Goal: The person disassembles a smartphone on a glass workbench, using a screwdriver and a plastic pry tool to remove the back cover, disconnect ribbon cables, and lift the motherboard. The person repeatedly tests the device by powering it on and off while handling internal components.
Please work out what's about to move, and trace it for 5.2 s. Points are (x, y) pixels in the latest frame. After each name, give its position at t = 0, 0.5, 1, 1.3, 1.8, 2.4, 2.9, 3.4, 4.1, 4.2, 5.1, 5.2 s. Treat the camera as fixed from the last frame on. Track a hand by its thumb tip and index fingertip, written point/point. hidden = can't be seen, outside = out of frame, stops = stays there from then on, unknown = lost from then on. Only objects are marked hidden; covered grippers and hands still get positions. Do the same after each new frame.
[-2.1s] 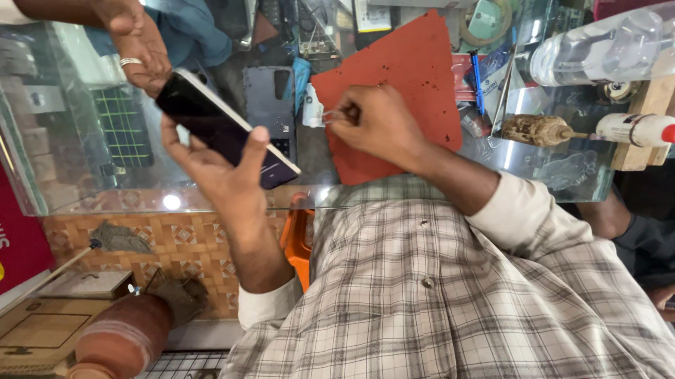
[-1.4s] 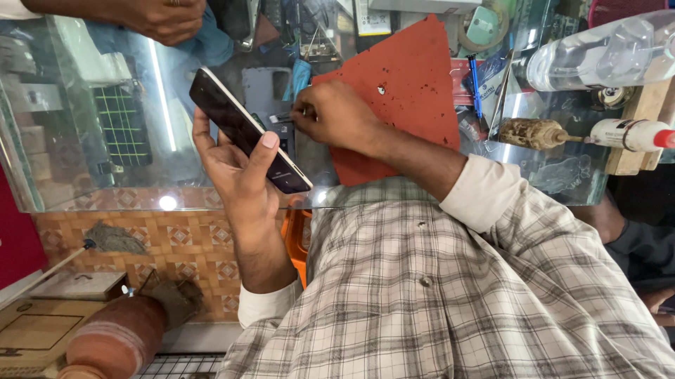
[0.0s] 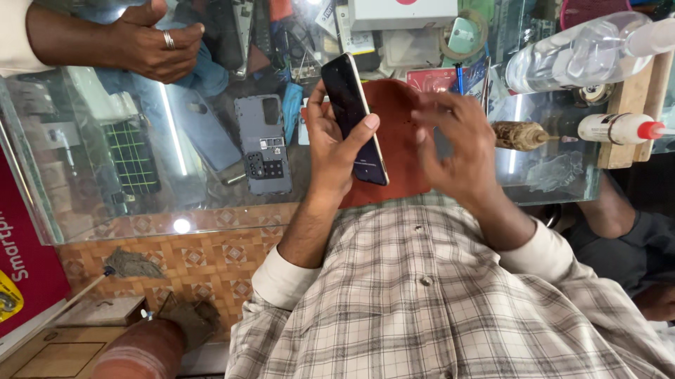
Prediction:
black smartphone: (351, 111) (357, 112) (364, 117) (372, 126) (387, 138) (390, 142) (389, 150) (394, 164) (404, 168) (406, 172) (381, 120) (366, 117)
red work mat: (388, 137) (409, 99) stops
left hand: (372, 119)/(332, 77) (386, 122)/(333, 80) (391, 127)/(340, 81) (393, 130)/(348, 87) (413, 158)/(366, 103) (417, 167)/(366, 107) (403, 177)/(369, 113) (413, 187)/(384, 123) (409, 190)/(408, 137) (405, 192)/(414, 140) (380, 132)/(354, 96) (382, 135)/(355, 101)
right hand: (420, 130)/(413, 116) (402, 168)/(393, 169) (400, 166)/(393, 164) (401, 159)/(397, 148) (418, 133)/(414, 99) (424, 125)/(424, 121) (434, 157)/(414, 135) (433, 158)/(418, 142) (434, 161)/(422, 145) (435, 164)/(422, 146) (434, 147)/(431, 131) (420, 160)/(414, 138)

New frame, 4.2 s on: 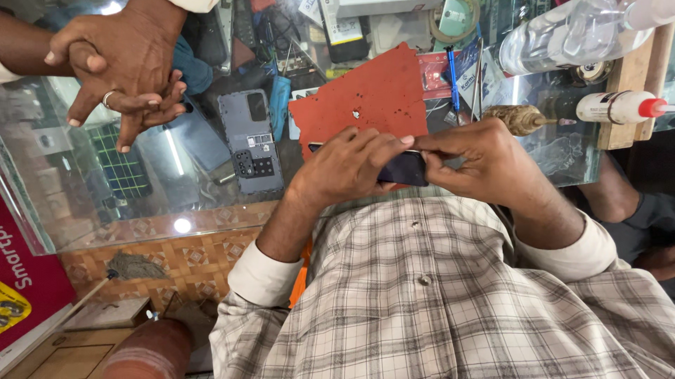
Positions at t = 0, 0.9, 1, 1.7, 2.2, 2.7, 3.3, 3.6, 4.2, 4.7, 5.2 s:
black smartphone: (399, 167) (371, 114) (355, 112) (367, 120) (372, 132) (372, 133) (372, 135) (372, 136) (369, 133) (372, 138) (377, 142)
left hand: (400, 187)/(406, 134) (371, 126)/(343, 90) (373, 129)/(344, 95) (397, 152)/(345, 93) (410, 151)/(358, 97) (409, 160)/(350, 96) (410, 161)/(345, 100) (412, 163)/(344, 100) (408, 160)/(341, 101) (405, 162)/(344, 104) (403, 169)/(345, 105)
right hand: (428, 158)/(414, 140) (428, 140)/(423, 123) (413, 154)/(406, 132) (407, 148)/(399, 120) (407, 140)/(402, 111) (406, 138)/(400, 116) (405, 134)/(395, 115) (404, 135)/(392, 112) (401, 129)/(394, 107) (407, 131)/(399, 94) (412, 133)/(411, 119)

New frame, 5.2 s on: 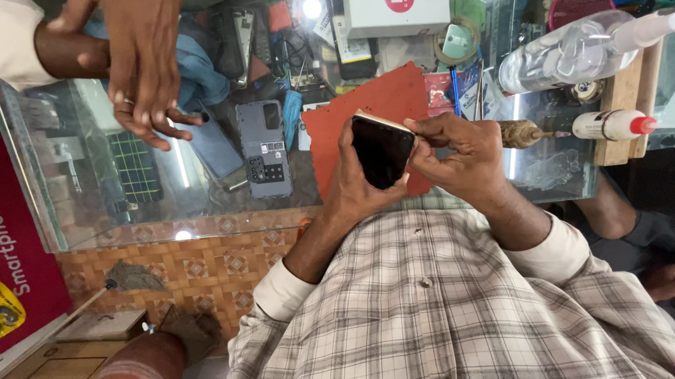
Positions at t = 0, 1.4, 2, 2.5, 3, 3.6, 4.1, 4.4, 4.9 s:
black smartphone: (381, 149) (376, 149) (364, 151) (371, 146) (383, 130) (388, 162) (389, 169) (391, 171) (380, 162)
gold-rimmed phone housing frame: hidden (389, 151) (361, 144) (368, 140) (364, 144) (361, 168) (372, 173) (372, 174) (344, 168)
left hand: (405, 177)/(352, 114) (382, 186)/(371, 110) (323, 137)/(377, 108) (347, 138)/(378, 98) (374, 153)/(350, 101) (356, 154)/(364, 98) (371, 157)/(372, 101) (372, 157)/(375, 102) (329, 144)/(352, 105)
right hand: (415, 140)/(414, 127) (388, 130)/(379, 83) (410, 146)/(414, 133) (400, 153)/(405, 149) (399, 167)/(407, 156) (405, 159)/(399, 144) (391, 156)/(388, 147) (393, 150)/(391, 144) (393, 170)/(393, 136)

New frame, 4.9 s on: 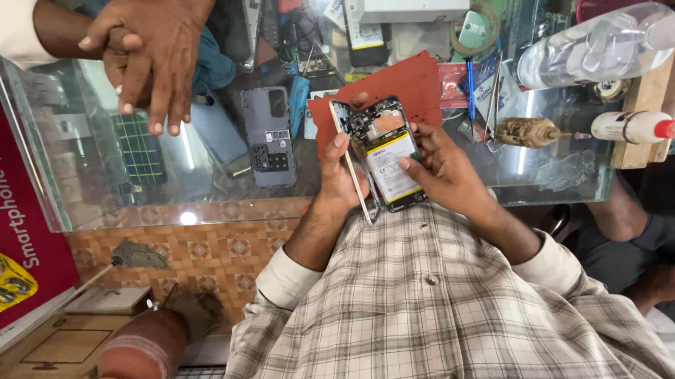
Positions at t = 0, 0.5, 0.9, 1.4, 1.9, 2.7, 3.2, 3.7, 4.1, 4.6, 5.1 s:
black smartphone: (391, 155) (397, 139) (396, 140) (394, 138) (388, 139) (391, 144) (389, 131) (395, 125) (379, 148) (391, 167) (392, 169)
gold-rimmed phone housing frame: (354, 160) (266, 141) (272, 126) (258, 137) stops
left hand: (340, 135)/(365, 94) (286, 122)/(215, 96) (296, 120)/(229, 95) (354, 150)/(345, 113) (385, 158)/(386, 138) (385, 155)/(388, 138) (389, 154)/(387, 125) (373, 152)/(372, 108) (374, 140)/(363, 112) (389, 146)/(371, 121) (392, 148)/(372, 124)
right hand: (404, 164)/(406, 129) (423, 140)/(416, 119) (423, 142)/(418, 120) (418, 151)/(421, 121) (421, 134)/(422, 124) (427, 135)/(434, 123) (409, 148)/(417, 132) (397, 176)/(403, 125) (406, 189)/(401, 161) (410, 170)/(412, 176) (411, 172)/(421, 182)

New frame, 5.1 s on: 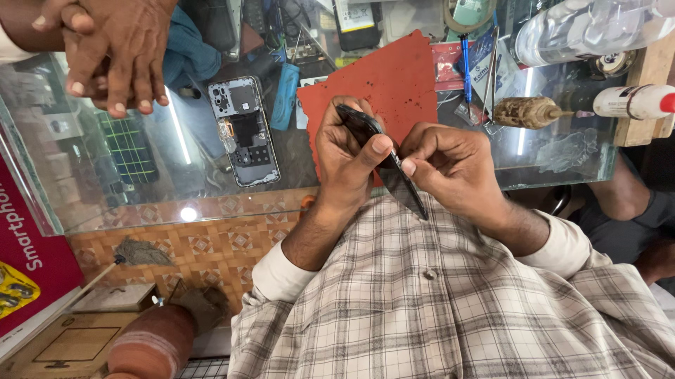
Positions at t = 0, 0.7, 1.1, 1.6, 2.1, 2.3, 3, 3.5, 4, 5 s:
left hand: (385, 139)/(362, 113) (388, 137)/(367, 116) (388, 130)/(369, 108) (389, 133)/(365, 116) (396, 137)/(368, 118) (394, 138)/(369, 118) (398, 139)/(371, 123) (395, 144)/(367, 121) (396, 141)/(367, 121) (328, 106)/(397, 77)
right hand: (406, 163)/(418, 173) (410, 164)/(419, 172) (412, 156)/(419, 167) (411, 158)/(420, 169) (414, 160)/(422, 169) (414, 162)/(424, 171) (417, 164)/(429, 174) (415, 165)/(432, 174) (415, 164)/(430, 175) (421, 147)/(425, 145)

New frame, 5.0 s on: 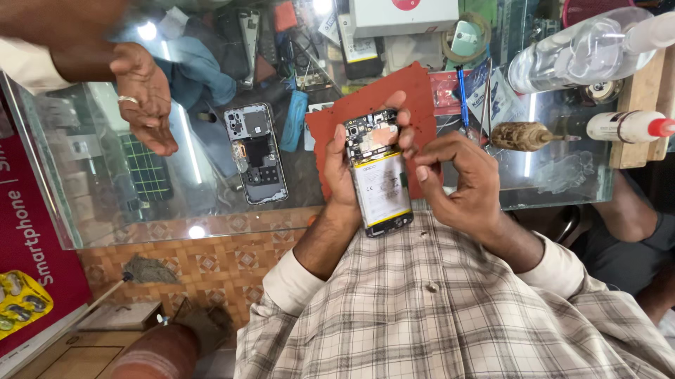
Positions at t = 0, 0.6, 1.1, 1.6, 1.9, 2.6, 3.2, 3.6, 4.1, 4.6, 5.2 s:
black smartphone: (379, 172) (386, 167) (387, 167) (389, 169) (388, 172) (389, 165) (389, 168) (393, 170) (408, 160) (412, 168) (369, 155)
left hand: (336, 125)/(399, 101) (376, 135)/(386, 105) (382, 135)/(390, 108) (386, 138)/(391, 110) (385, 138)/(392, 110) (391, 147)/(379, 119) (392, 145)/(380, 120) (391, 167)/(383, 130) (407, 172)/(403, 137) (412, 182)/(406, 152) (302, 123)/(362, 91)
right hand: (421, 164)/(425, 161) (403, 154)/(409, 135) (403, 154)/(407, 139) (405, 154)/(408, 138) (404, 156)/(401, 137) (427, 144)/(430, 130) (428, 146)/(433, 134) (424, 156)/(427, 128) (422, 160)/(425, 143) (426, 172)/(432, 152) (390, 219)/(396, 166)

